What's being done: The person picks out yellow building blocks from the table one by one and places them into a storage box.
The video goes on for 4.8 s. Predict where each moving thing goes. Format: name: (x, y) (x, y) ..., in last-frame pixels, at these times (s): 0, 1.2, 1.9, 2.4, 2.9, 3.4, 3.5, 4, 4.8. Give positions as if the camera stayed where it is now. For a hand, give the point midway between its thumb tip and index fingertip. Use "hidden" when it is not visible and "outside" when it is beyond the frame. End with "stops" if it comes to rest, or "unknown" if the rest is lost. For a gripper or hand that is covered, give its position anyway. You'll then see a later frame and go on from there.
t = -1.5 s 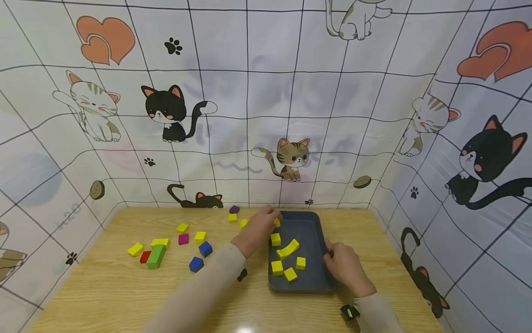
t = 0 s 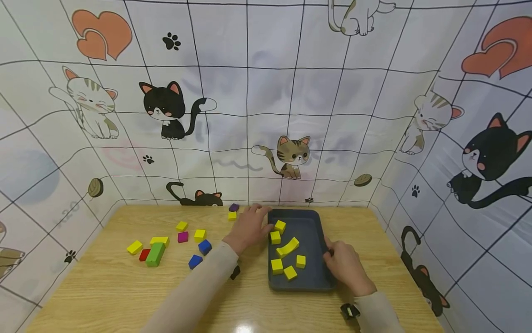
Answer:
yellow cube block: (232, 216) hidden hidden hidden (250, 216) (274, 219) (279, 222) (290, 230) (289, 234)
left hand: (275, 218) (239, 219) (236, 221) (239, 220) (255, 218) (280, 221) (285, 224) (295, 232) (295, 234)

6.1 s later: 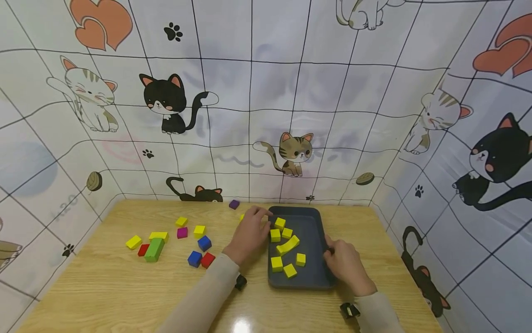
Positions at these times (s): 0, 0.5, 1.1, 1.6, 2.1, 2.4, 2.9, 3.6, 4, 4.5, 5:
yellow half-round block: (242, 217) (249, 219) (246, 221) (247, 224) (246, 225) (246, 226) (244, 225) (247, 220) (259, 218) (288, 236) (308, 261)
left hand: (274, 220) (259, 218) (253, 224) (252, 227) (250, 230) (250, 230) (249, 229) (253, 222) (267, 221) (295, 240) (313, 264)

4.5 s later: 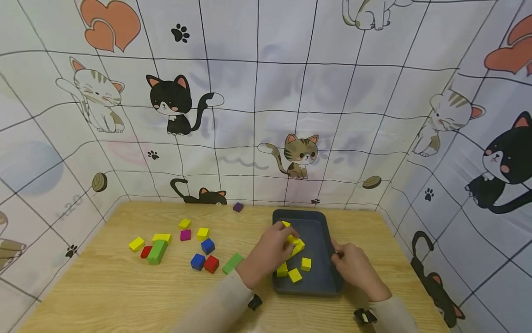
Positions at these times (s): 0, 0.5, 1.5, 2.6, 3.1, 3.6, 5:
yellow half-round block: (293, 240) (313, 265) (330, 279) stops
left hand: (300, 244) (319, 269) (335, 283) (302, 248) (245, 228) (217, 226) (212, 230)

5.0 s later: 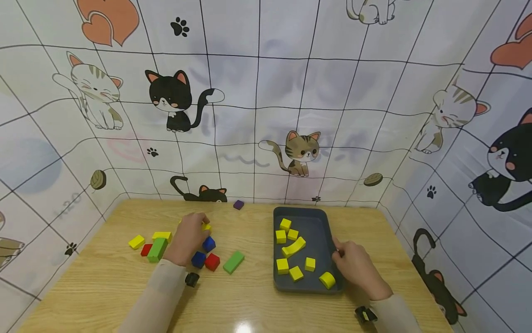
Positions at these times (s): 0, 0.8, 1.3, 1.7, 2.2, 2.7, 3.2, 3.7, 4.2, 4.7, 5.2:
yellow cube block: (206, 227) (217, 220) (239, 224) (262, 230) (301, 259) (317, 278) (317, 281) stops
left hand: (212, 228) (222, 222) (246, 226) (271, 233) (310, 263) (323, 281) (323, 282) (291, 259) (229, 234) (182, 232) (175, 235)

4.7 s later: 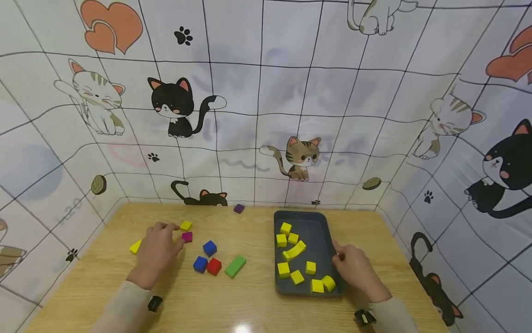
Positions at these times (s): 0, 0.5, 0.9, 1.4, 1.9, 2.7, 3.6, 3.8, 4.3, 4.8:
long yellow rectangular block: (168, 240) (171, 239) (173, 239) (174, 235) (184, 228) (253, 247) (293, 282) (293, 285) (287, 283) (287, 283)
left hand: (184, 236) (177, 240) (178, 240) (181, 237) (195, 230) (263, 251) (299, 285) (299, 286) (284, 273) (232, 251)

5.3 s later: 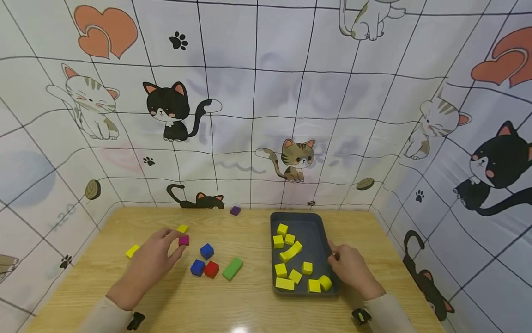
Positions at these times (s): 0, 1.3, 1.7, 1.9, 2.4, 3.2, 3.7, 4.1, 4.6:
short yellow rectangular block: (132, 251) (137, 250) (137, 250) (137, 250) (142, 243) (207, 240) (264, 249) (294, 255) (301, 260)
left hand: (188, 244) (143, 251) (142, 252) (142, 252) (149, 244) (216, 244) (270, 252) (296, 258) (305, 262)

